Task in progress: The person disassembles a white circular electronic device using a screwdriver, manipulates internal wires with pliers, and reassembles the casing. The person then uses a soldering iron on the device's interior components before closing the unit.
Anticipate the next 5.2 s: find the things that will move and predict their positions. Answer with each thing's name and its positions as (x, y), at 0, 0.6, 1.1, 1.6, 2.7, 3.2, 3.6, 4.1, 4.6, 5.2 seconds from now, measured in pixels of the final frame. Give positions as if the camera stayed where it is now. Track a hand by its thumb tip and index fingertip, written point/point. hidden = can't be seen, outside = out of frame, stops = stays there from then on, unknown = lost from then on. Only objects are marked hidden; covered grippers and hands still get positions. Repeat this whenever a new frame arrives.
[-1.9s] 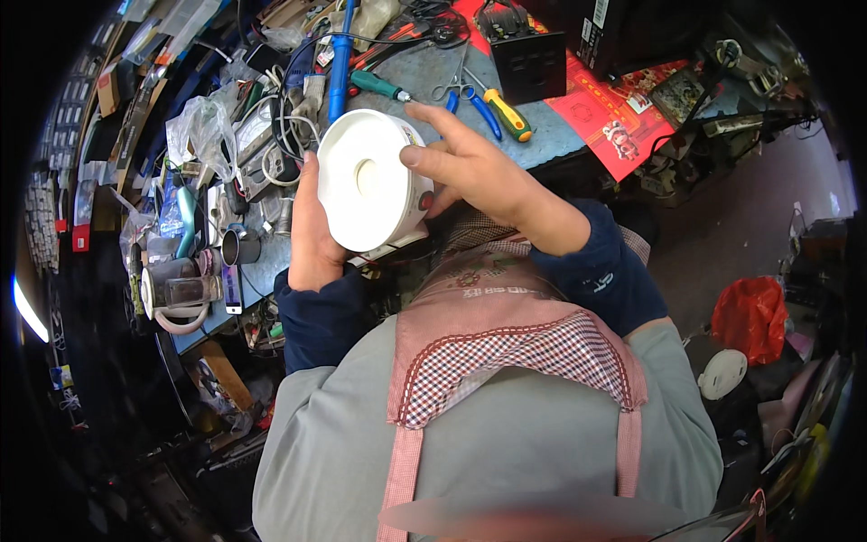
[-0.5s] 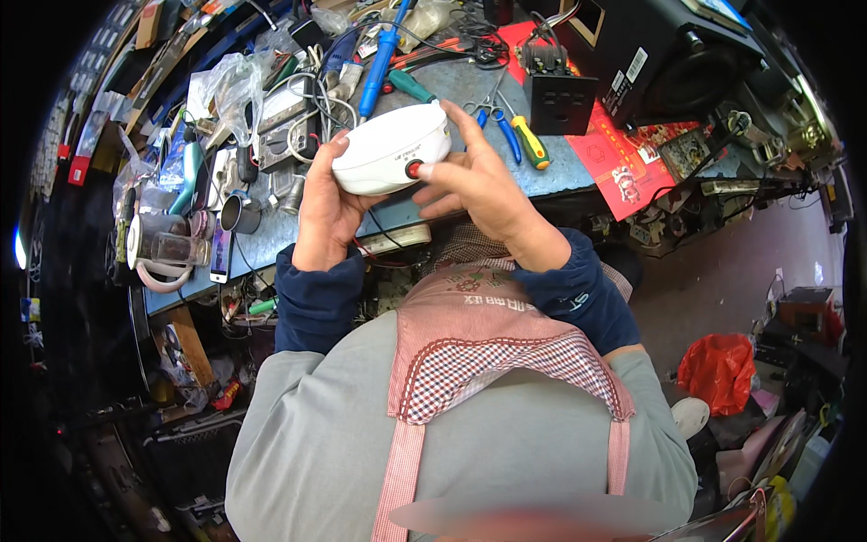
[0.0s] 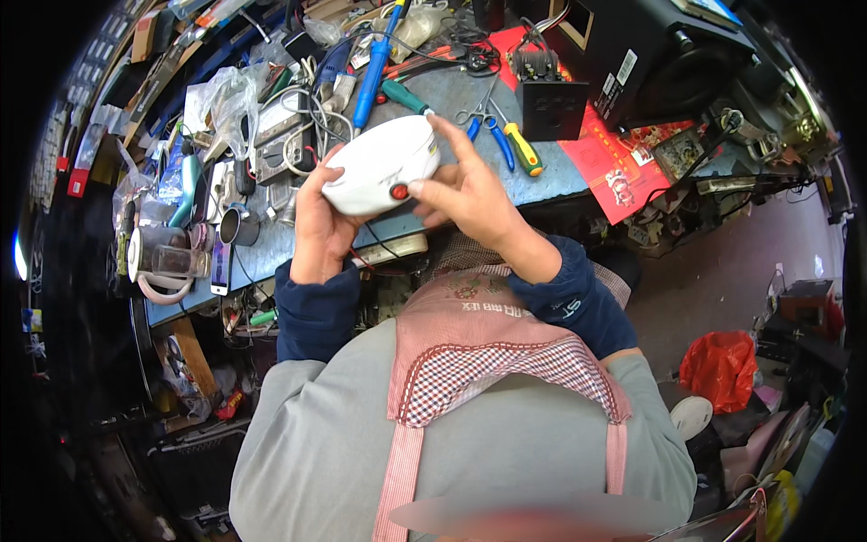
white round electric appliance: (382, 165) (329, 249) (268, 278) (227, 271) (339, 300) (503, 277) (531, 271) (546, 260) (547, 259) (550, 271)
black power plug with cord: hidden hidden hidden (829, 315) (588, 285) (730, 252) (720, 198) (720, 196) (728, 225) (728, 225)
left hand: (336, 168)/(352, 144) (279, 250)/(292, 191) (229, 273)/(241, 214) (241, 223)/(288, 159) (290, 267)/(343, 222) (475, 246)/(504, 230) (505, 249)/(523, 233) (524, 237)/(540, 226) (516, 240)/(531, 233) (510, 247)/(523, 235)
right hand: (413, 186)/(433, 124) (424, 57)/(433, 56) (383, 50)/(392, 36) (790, 359)/(832, 332) (599, 266)/(555, 251) (731, 250)/(728, 236) (712, 192)/(722, 188) (714, 185)/(723, 184) (607, 278)/(632, 226) (582, 302)/(607, 236)

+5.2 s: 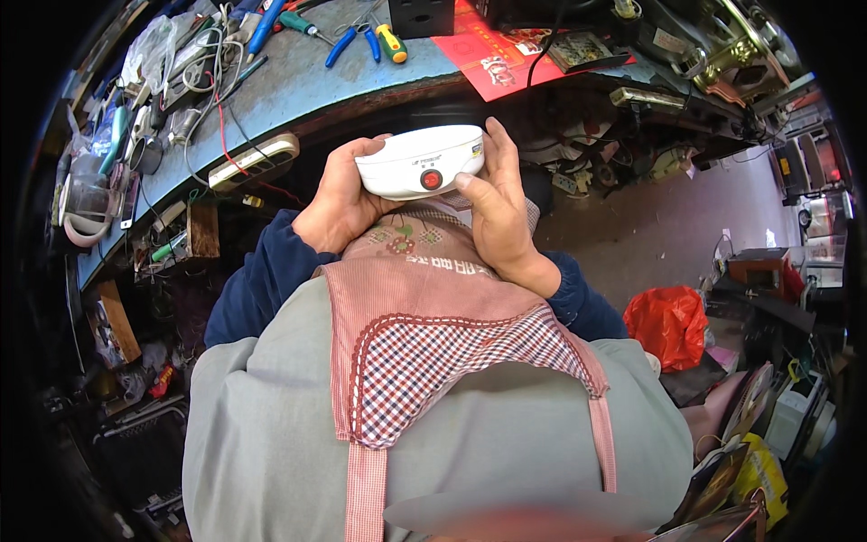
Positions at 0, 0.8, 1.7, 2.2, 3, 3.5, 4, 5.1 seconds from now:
white round electric appliance: (421, 161) (422, 162) (427, 181) (380, 186) (338, 202) (334, 202) (280, 95) (292, 66)
black power plug with cord: (637, 107) (637, 107) (632, 106) (599, 190) hidden hidden hidden hidden
left hand: (377, 141)/(399, 136) (380, 141)/(401, 142) (397, 150)/(420, 146) (333, 153)/(379, 125) (307, 204)/(350, 125) (298, 206)/(343, 131) (245, 124)/(282, 35) (284, 112)/(286, 88)
right hand: (449, 178)/(486, 120) (438, 185)/(477, 127) (632, 102)/(633, 108) (598, 187)/(600, 197) (354, 203)/(363, 160) (337, 200)/(350, 116) (305, 96)/(311, 31) (320, 149)/(302, 122)

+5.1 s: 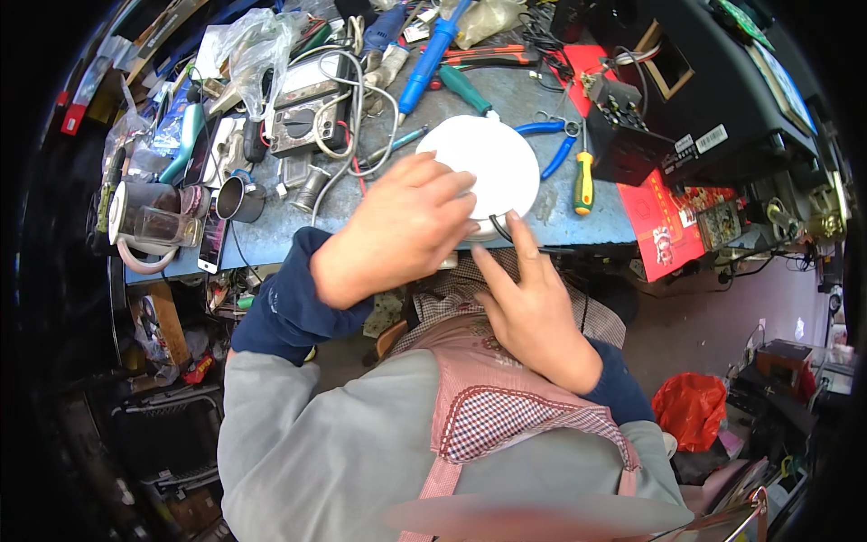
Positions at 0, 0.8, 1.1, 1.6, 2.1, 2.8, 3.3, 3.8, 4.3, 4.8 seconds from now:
white round electric appliance: (477, 173) (473, 189) (471, 190) (469, 187) (479, 182) stops
green-handled screwdriver: (466, 91) (466, 91) (466, 91) (466, 91) (466, 91) (466, 91) (466, 91) (468, 92) (556, 37) (480, 67)
small metal screw: hidden hidden hidden hidden hidden (418, 77) (501, 136) (504, 137) (504, 137) hidden
left hand: (461, 232)/(469, 204) (505, 247)/(498, 207) (500, 247)/(494, 208) (501, 245)/(492, 208) (503, 243)/(494, 206) (495, 235)/(491, 201) (490, 231)/(482, 204) (493, 233)/(489, 206) (503, 237)/(486, 206) (500, 236)/(493, 206)
right hand: (493, 284)/(483, 254) (409, 138)/(408, 134) (404, 121)/(411, 117) (454, 148)/(447, 145) (423, 90)/(418, 85) (423, 81)/(427, 81) (507, 136)/(506, 135) (481, 115)/(496, 100) (534, 72)/(641, 6) (473, 108)/(566, 15)

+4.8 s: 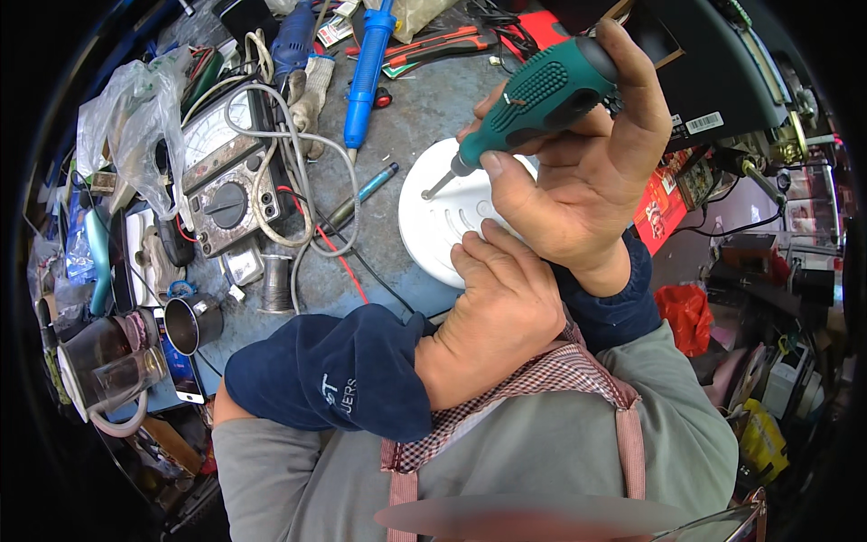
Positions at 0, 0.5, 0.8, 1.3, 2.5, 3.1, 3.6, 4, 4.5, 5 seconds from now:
green-handled screwdriver: (528, 106) (421, 126) (493, 109) (469, 142) (490, 111) (468, 122) (492, 106) (474, 106) (464, 101) (438, 125)
right hand: (499, 154)/(630, 29) (446, 179)/(433, 37) (471, 166)/(575, 16) (451, 183)/(458, 38) (437, 144)/outside (444, 157)/(380, 22) (449, 144)/(409, 2) (428, 150)/(372, 9) (417, 161)/(388, 13) (432, 166)/(362, 47)

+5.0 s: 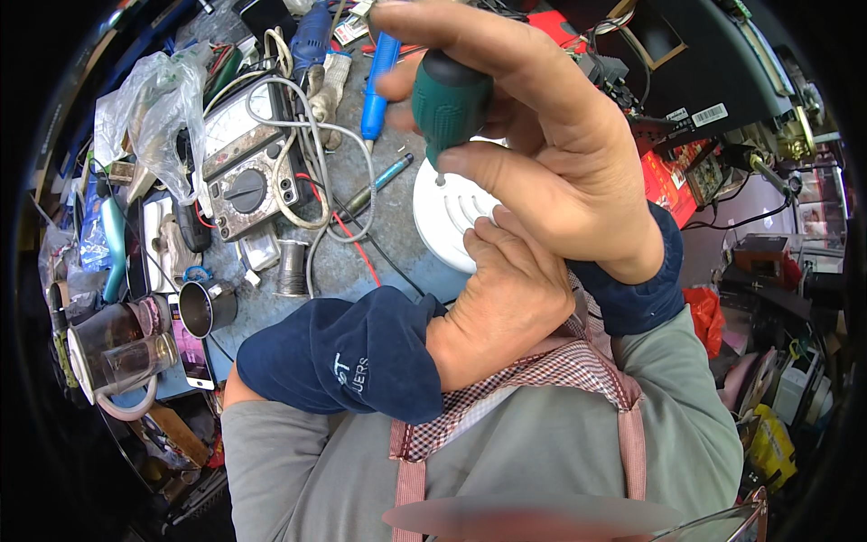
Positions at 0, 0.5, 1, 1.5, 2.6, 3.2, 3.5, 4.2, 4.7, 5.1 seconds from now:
green-handled screwdriver: (448, 106) (450, 105) (449, 94) (628, 76) (609, 67) (575, 42) (598, 68) (584, 88) (588, 115) (589, 121)
small metal screw: hidden (506, 143) (511, 141) (514, 140) (517, 142) (519, 143) (517, 143) (522, 142) stops
left hand: (525, 259)/(519, 226) (525, 260)/(520, 229) (525, 262)/(520, 231) (534, 257)/(504, 230) stops
right hand: (444, 147)/(379, 32) (433, 153)/(387, 34) (437, 152)/(366, 55) (585, 90)/(689, 13) (563, 94)/outside (543, 81)/outside (545, 103)/(610, 8) (537, 122)/(588, 18) (538, 140)/(593, 47) (540, 145)/(601, 61)

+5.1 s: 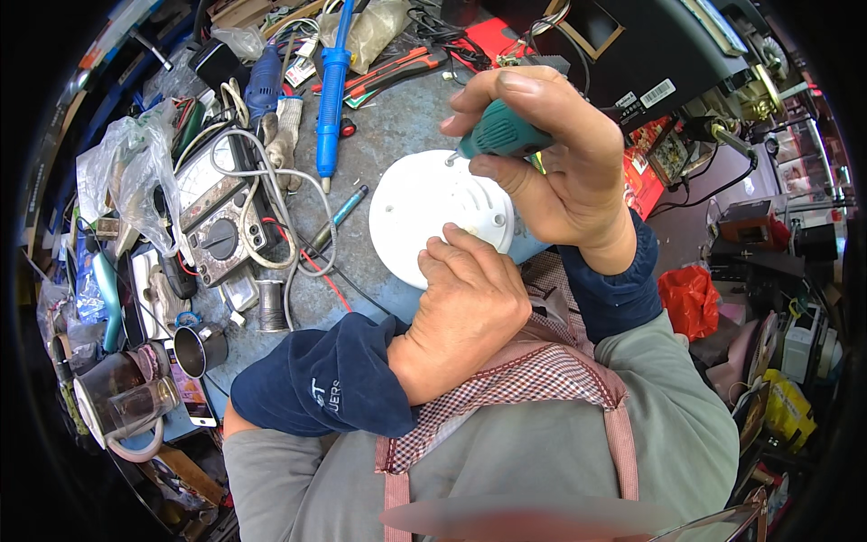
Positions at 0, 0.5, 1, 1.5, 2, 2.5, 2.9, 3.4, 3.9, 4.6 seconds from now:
green-handled screwdriver: (504, 131) (519, 122) (512, 120) (513, 107) (507, 68) (515, 69) (486, 95) (486, 86) (503, 75) (521, 92)
left hand: (496, 267)/(460, 242) (496, 266)/(459, 243) (496, 267)/(459, 245) (477, 271)/(463, 241) (495, 264)/(456, 250) stops
right hand: (471, 161)/(490, 73) (478, 153)/(520, 54) (473, 154)/(505, 51) (477, 145)/(509, 30) (473, 106)/(509, 1) (477, 117)/(508, 6) (467, 138)/(459, 33) (459, 126)/(447, 23) (470, 112)/(485, 1) (493, 103)/outside

